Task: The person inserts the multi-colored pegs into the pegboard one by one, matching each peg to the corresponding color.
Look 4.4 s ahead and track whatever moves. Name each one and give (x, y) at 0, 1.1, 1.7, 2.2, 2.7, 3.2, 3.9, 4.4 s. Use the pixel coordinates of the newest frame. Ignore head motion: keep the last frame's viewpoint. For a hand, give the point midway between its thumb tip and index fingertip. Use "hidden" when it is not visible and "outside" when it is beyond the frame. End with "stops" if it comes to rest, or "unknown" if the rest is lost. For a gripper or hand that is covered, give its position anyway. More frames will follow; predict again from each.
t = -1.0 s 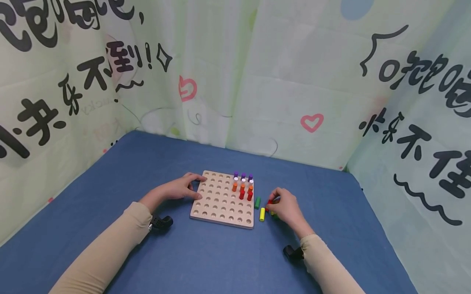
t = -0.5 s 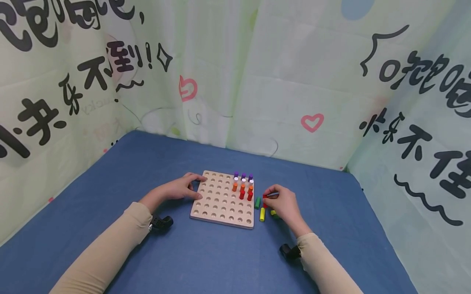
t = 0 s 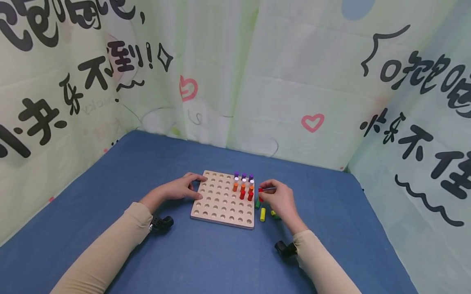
red peg: (261, 195) (236, 193) stops
right hand: (265, 189) (246, 186) (242, 189) (242, 188) (253, 186) (268, 190) (279, 199) (278, 201)

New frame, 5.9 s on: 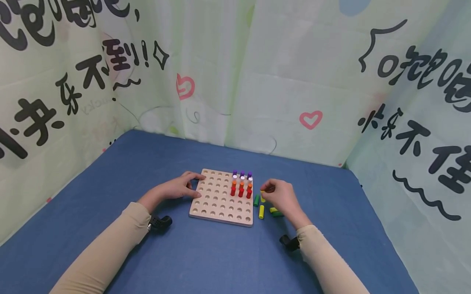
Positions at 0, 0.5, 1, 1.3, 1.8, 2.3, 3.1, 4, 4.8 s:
yellow peg: (263, 198) (252, 199) stops
yellow peg: (261, 212) (261, 212) (261, 212) (261, 212) (261, 212) (261, 214) (260, 212) (258, 203) (246, 196)
right hand: (267, 191) (259, 193) (257, 196) (255, 196) (261, 197) (264, 205) (265, 210) (264, 200) (254, 192)

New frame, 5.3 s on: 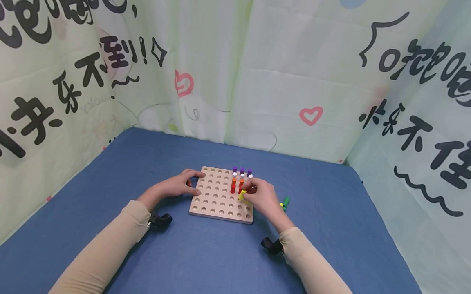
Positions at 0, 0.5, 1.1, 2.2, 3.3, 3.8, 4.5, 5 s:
yellow peg: (281, 204) (281, 204) (281, 204) (275, 206) (274, 204) (267, 194) (257, 188) (241, 187)
right hand: (249, 192) (249, 193) (251, 193) (278, 205) (276, 204) (271, 193) (260, 185) (249, 183)

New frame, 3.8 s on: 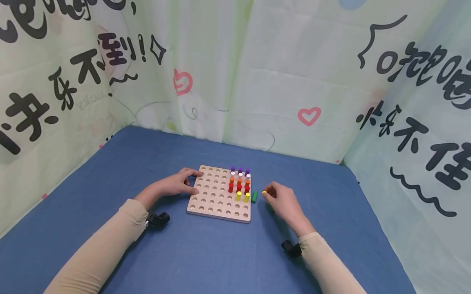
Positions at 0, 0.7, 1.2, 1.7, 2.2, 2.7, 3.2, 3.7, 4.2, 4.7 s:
yellow peg: (265, 194) (255, 188) (239, 186) (231, 192) stops
right hand: (269, 192) (258, 184) (247, 183) (241, 188) (240, 191) (237, 187) (238, 192) (242, 190) (254, 192) (259, 193)

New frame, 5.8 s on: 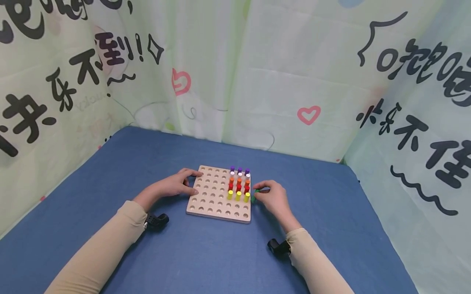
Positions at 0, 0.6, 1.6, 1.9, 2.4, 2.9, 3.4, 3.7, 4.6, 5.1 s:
green peg: (254, 196) (250, 204) (247, 206) stops
green peg: hidden hidden hidden hidden hidden (277, 207) (274, 205) (269, 204) (240, 201) (238, 204)
right hand: (260, 191) (258, 197) (253, 200) (258, 199) (271, 201) (280, 206) (276, 205) (271, 203) (250, 196) (247, 199)

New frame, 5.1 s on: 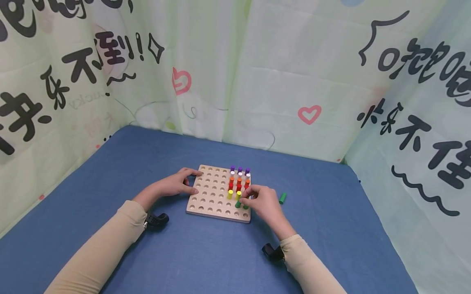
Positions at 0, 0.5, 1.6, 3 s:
green peg: (283, 198) (283, 198) (284, 196) (242, 196)
right hand: (247, 199) (249, 194) (286, 195) (252, 190)

